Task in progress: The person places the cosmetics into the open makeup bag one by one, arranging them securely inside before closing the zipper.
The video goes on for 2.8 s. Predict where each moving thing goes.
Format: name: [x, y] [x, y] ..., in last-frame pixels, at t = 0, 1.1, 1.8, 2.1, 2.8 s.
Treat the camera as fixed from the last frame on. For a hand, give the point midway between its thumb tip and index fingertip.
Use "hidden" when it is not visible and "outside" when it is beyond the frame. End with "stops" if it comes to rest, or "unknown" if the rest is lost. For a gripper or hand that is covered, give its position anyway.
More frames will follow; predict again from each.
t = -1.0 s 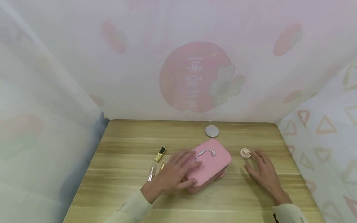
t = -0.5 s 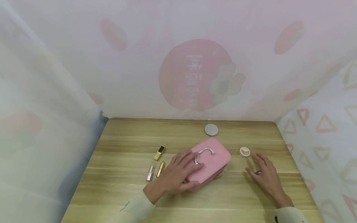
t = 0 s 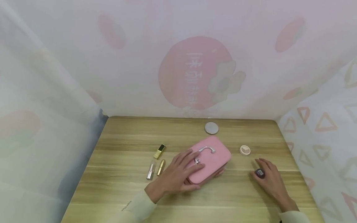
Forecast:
small dark purple jar: [260, 173] [260, 173] [260, 172] [258, 170] [251, 164]
left hand: [195, 175] [194, 169] [190, 157] [187, 151] [180, 142]

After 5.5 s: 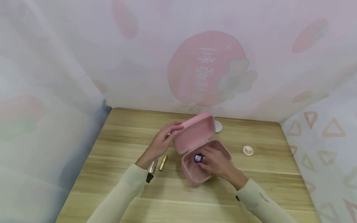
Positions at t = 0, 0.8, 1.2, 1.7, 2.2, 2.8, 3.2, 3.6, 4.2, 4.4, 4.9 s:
small dark purple jar: [198, 159] [190, 163] [189, 165] stops
right hand: [190, 158] [183, 164] [184, 165] [183, 165] [182, 165] [186, 162] [194, 160] [201, 157] [213, 151] [217, 150] [226, 146]

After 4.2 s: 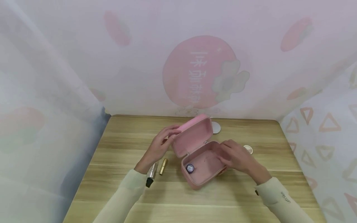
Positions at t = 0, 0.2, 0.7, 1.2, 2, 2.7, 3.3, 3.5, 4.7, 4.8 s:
right hand: [211, 152] [215, 151] [224, 147] [231, 146] [238, 146] [240, 147] [240, 148] stops

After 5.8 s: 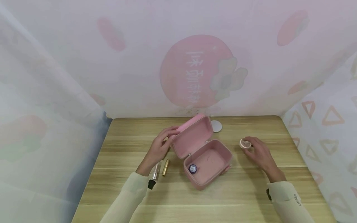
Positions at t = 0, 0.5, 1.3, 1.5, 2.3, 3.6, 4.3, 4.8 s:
round beige concealer compact: [245, 144] [243, 142] [233, 143] [229, 145] [221, 149] [211, 154] [208, 156] [204, 158]
right hand: [236, 144] [234, 143] [224, 145] [220, 147] [213, 151] [203, 156] [200, 157] [197, 159]

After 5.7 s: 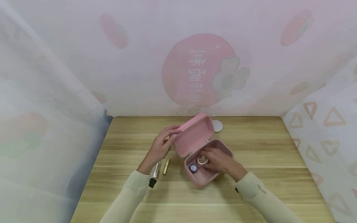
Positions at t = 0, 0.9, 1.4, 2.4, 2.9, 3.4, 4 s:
right hand: [195, 161] [193, 162] [194, 161] [194, 160] [196, 158] [200, 155] [205, 150]

